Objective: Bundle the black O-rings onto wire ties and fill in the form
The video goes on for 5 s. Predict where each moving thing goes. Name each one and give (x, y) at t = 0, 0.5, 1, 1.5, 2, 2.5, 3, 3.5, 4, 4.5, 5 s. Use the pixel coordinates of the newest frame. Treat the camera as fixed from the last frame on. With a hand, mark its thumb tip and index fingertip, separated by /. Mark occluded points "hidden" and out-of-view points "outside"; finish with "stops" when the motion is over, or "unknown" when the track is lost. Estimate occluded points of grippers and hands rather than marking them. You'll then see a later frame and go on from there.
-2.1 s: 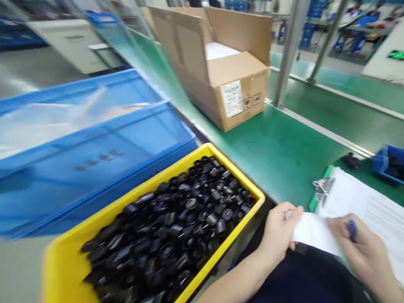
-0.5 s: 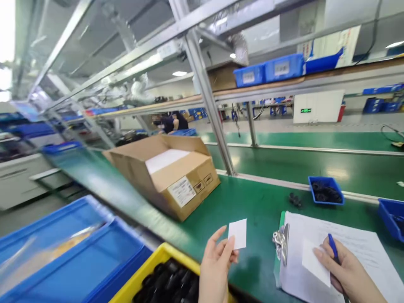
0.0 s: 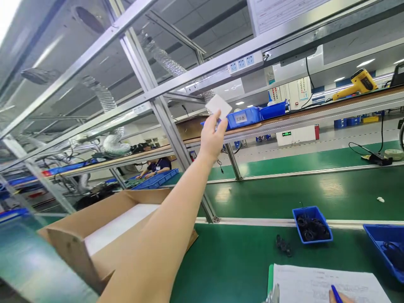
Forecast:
blue ballpoint pen: outside outside outside outside outside outside outside outside outside (393, 293) (386, 293)
small white paper slip: (218, 107) (253, 106) hidden hidden hidden hidden hidden hidden hidden hidden hidden
green clipboard with printed form: (325, 290) (325, 290) (325, 290) outside outside outside outside outside outside outside outside
left hand: (225, 122)/(221, 115) (255, 113)/(251, 116) outside outside outside outside outside outside outside outside outside

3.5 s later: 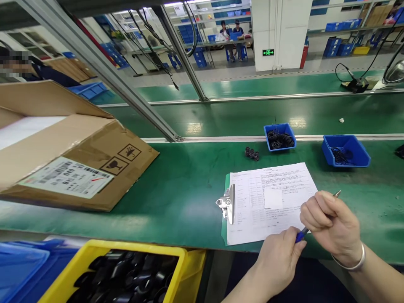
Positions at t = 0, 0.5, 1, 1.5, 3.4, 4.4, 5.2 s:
blue ballpoint pen: (318, 217) (285, 198) (323, 174) (316, 176) (322, 175) (290, 184) (290, 202)
small white paper slip: (273, 199) (273, 199) (273, 199) (273, 199) (275, 196) (268, 205) (268, 205)
green clipboard with printed form: (273, 204) (273, 204) (277, 204) (278, 207) (264, 197) stops
left hand: (303, 243)/(301, 246) (284, 219)/(290, 233) (237, 203)/(234, 199) (223, 199)/(219, 211) (303, 250)/(290, 207) (277, 252)/(278, 224) (273, 241)/(276, 225)
right hand: (321, 195)/(332, 218) (297, 186)/(287, 183) (303, 185)/(314, 188) (305, 182)/(313, 186) (321, 172)/(309, 163) (267, 189)/(275, 193) (268, 200)/(273, 203)

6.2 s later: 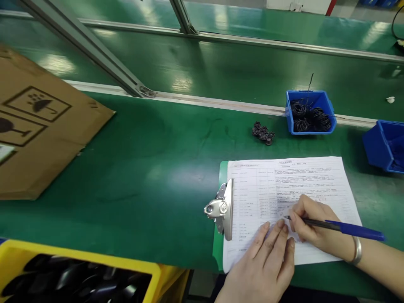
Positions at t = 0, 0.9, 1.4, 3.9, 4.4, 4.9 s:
blue ballpoint pen: (335, 226) (329, 213) (328, 214) (334, 231) (329, 226) (335, 226)
left hand: (293, 272)/(291, 245) (281, 286)/(292, 240) (276, 284)/(293, 241) (244, 263)/(288, 239) unknown
right hand: (292, 214)/(301, 223) (291, 211)/(296, 214) (291, 212)/(296, 216) (292, 218)/(298, 223) (293, 211)/(299, 216) (295, 212)/(302, 219)

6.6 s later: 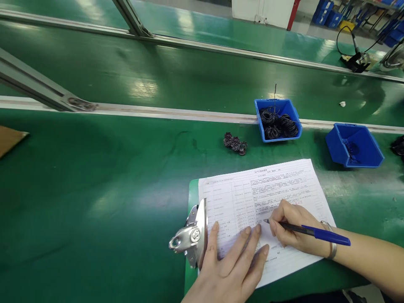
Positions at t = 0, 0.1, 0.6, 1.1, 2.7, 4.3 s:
left hand: (236, 280)/(266, 250) (237, 283)/(268, 253) (237, 274)/(266, 251) (236, 282)/(267, 253) (262, 288)/(265, 251) unknown

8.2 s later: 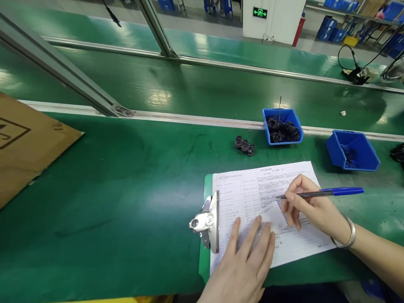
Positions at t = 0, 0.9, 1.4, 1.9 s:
blue ballpoint pen: (321, 194) (305, 230) (306, 229) (309, 228)
left hand: (272, 284)/(275, 238) (269, 270)/(271, 237) (270, 272)/(271, 240) (268, 273)/(273, 239)
right hand: (286, 195)/(292, 198) (275, 222)/(280, 226) (276, 220)/(281, 226) (278, 221)/(282, 225)

